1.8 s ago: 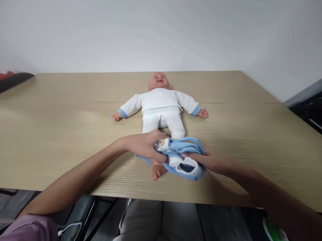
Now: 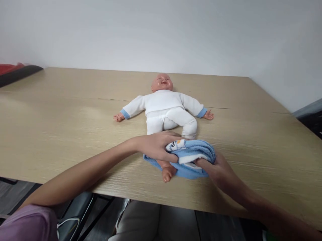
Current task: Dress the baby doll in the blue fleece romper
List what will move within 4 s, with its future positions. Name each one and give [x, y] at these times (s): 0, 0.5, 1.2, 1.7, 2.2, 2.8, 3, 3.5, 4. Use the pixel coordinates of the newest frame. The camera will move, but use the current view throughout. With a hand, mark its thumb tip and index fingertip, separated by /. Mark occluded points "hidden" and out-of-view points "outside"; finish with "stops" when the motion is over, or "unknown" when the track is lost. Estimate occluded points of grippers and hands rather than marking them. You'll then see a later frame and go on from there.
blue fleece romper: [187, 158] [190, 152] [188, 148] [184, 145] [184, 142] [181, 141] [182, 140] [182, 130] [179, 129]
left hand: [179, 163]/[188, 154] [174, 152]/[194, 135] [182, 147]/[192, 134] [181, 153]/[191, 129] [177, 146]/[190, 127] [178, 145]/[178, 138] [182, 143]/[179, 137] [178, 124]/[168, 117] [163, 132]/[163, 129]
right hand: [192, 158]/[188, 154] [194, 152]/[194, 145] [202, 138]/[190, 134] [190, 145]/[188, 131] [192, 145]/[195, 129] [199, 142]/[192, 129] [203, 137]/[197, 128] [193, 109]/[192, 111] unknown

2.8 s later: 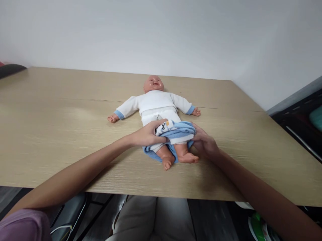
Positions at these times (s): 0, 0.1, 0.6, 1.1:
blue fleece romper: [174, 137] [174, 136] [174, 128] [172, 126]
left hand: [171, 141]/[171, 134] [174, 138]/[171, 134] [170, 122]/[161, 115] [157, 129]/[157, 127]
right hand: [189, 137]/[183, 126] [192, 133]/[187, 125] [183, 108]/[182, 109] unknown

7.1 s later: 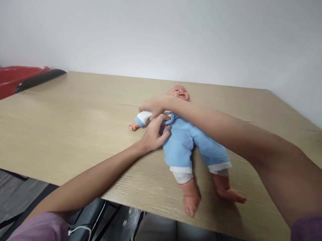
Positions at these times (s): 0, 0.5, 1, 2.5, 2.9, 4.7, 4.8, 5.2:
blue fleece romper: [187, 135] [188, 134] [184, 136] hidden [180, 133] [176, 137] stops
left hand: [171, 128]/[171, 125] [162, 118]/[162, 115] [157, 108]/[154, 110] [145, 116]/[142, 112] [145, 116]/[143, 112] [198, 108]/[197, 108] [198, 108]/[197, 107] [201, 106]/[200, 105]
right hand: [152, 117]/[142, 114] [168, 112]/[160, 108] unknown

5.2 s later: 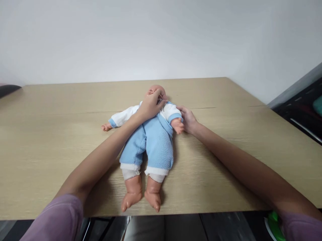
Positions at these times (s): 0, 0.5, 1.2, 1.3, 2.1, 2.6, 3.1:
baby doll: [152, 123] [152, 124] [152, 121] [151, 122] [154, 121] [155, 117] [155, 116]
blue fleece romper: [149, 137] [148, 139] [150, 135] [150, 136] [158, 133] [158, 129] [157, 127]
left hand: [165, 102]/[164, 100] [161, 101]/[162, 99] [142, 100]/[141, 101] [135, 113]/[134, 113] [136, 124]/[135, 126] [134, 123]/[132, 125] [139, 122]/[137, 122]

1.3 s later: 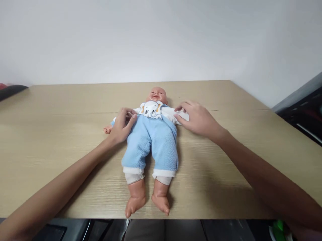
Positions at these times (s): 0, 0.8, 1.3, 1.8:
baby doll: [153, 124] [156, 122] [158, 119] [157, 117]
blue fleece romper: [151, 137] [160, 135] [160, 131] [159, 129]
left hand: [137, 114]/[136, 114] [138, 126]/[137, 127] [136, 124]/[134, 126] [141, 123]/[139, 124]

